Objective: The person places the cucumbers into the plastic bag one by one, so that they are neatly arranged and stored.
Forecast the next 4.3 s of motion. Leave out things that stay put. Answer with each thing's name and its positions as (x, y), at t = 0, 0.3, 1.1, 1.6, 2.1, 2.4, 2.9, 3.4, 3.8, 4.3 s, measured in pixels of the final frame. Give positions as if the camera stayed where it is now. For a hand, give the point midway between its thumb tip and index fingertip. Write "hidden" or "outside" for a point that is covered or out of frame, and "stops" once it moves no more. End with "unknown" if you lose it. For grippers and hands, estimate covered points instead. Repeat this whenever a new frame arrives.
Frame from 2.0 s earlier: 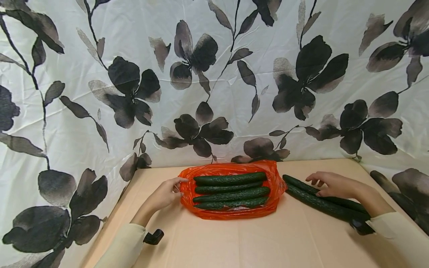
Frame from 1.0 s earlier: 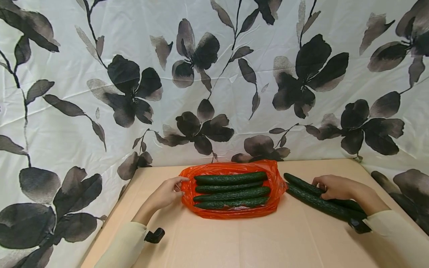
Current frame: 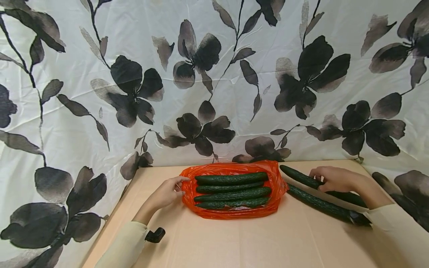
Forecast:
dark green cucumber: (322, 188) (318, 181) (301, 167) (286, 165) (269, 166) (258, 166) (245, 173) (235, 180) (231, 182) (236, 190)
right hand: (314, 186) (310, 179) (293, 166) (279, 166) (265, 166) (254, 169) (241, 174) (231, 180) (227, 185) (229, 191)

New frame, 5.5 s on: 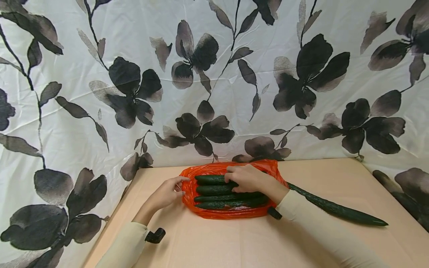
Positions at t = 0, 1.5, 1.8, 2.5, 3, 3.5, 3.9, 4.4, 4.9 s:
long dark green cucumber: (333, 208) (333, 208) (333, 208) (333, 208) (333, 208) (333, 208) (332, 205) (329, 199) (326, 186)
right hand: (228, 189) (280, 179) (289, 182) (304, 190) (312, 198) (314, 200) (315, 200) (317, 195) (315, 183)

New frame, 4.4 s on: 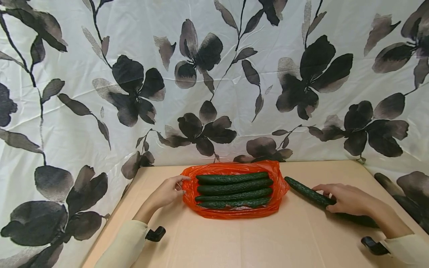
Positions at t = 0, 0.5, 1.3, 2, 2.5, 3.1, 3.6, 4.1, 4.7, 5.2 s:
long dark green cucumber: (332, 206) (330, 193) (313, 180) (287, 174) (273, 174) (258, 175) (244, 180) (235, 190) (235, 197) (235, 199)
right hand: (320, 201) (318, 189) (301, 175) (277, 174) (267, 174) (252, 176) (238, 181) (228, 190) (228, 198) (230, 199)

